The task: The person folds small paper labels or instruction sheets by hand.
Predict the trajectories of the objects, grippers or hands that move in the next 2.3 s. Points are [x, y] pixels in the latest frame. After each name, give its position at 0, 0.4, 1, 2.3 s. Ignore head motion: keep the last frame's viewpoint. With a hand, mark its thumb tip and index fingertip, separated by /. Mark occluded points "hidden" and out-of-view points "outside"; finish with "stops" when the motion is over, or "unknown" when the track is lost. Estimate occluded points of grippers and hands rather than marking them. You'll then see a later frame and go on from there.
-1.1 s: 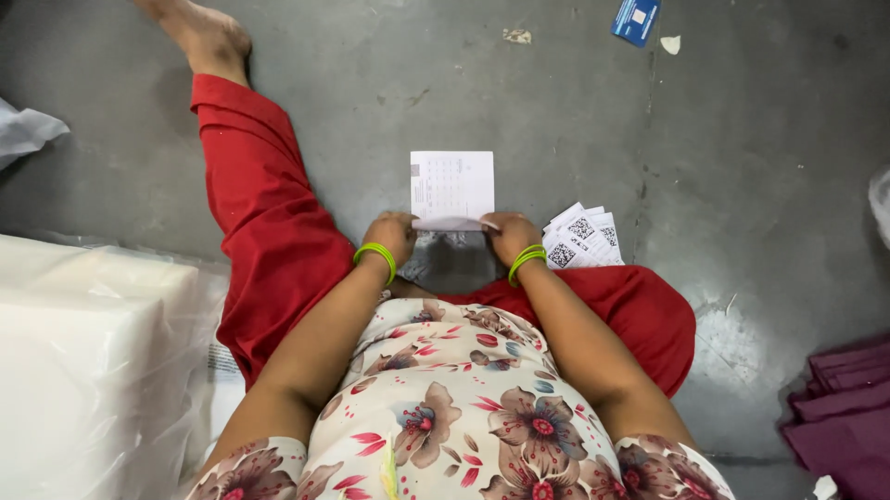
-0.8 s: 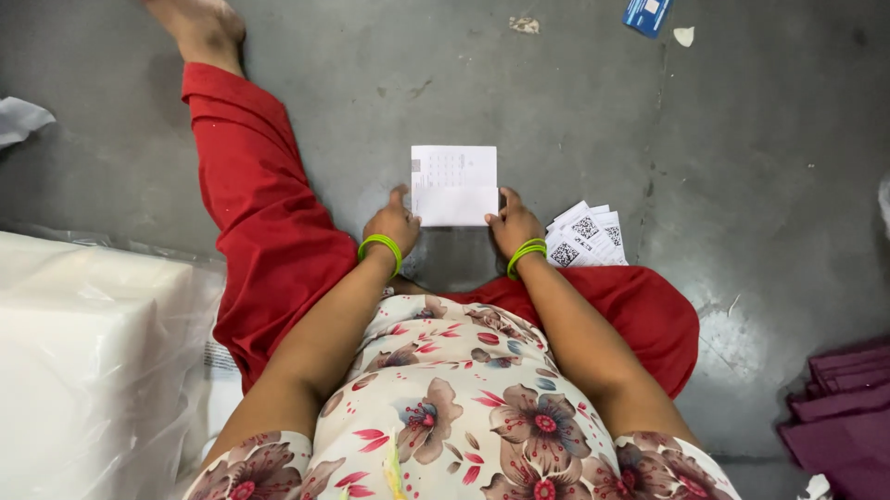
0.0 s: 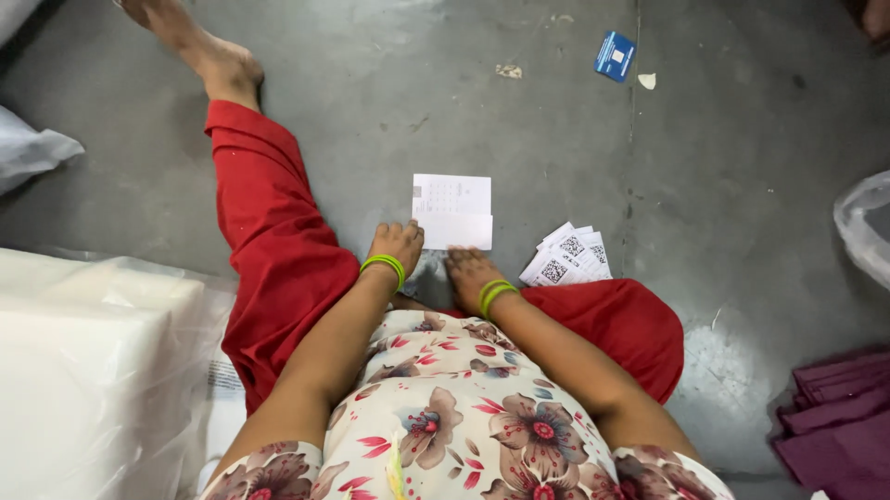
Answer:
white printed paper sheet: [452, 212] [445, 200] [462, 192] [451, 236]
right hand: [456, 289]/[447, 257] [483, 270]/[487, 262] [478, 233]/[474, 235] [484, 241]/[497, 242]

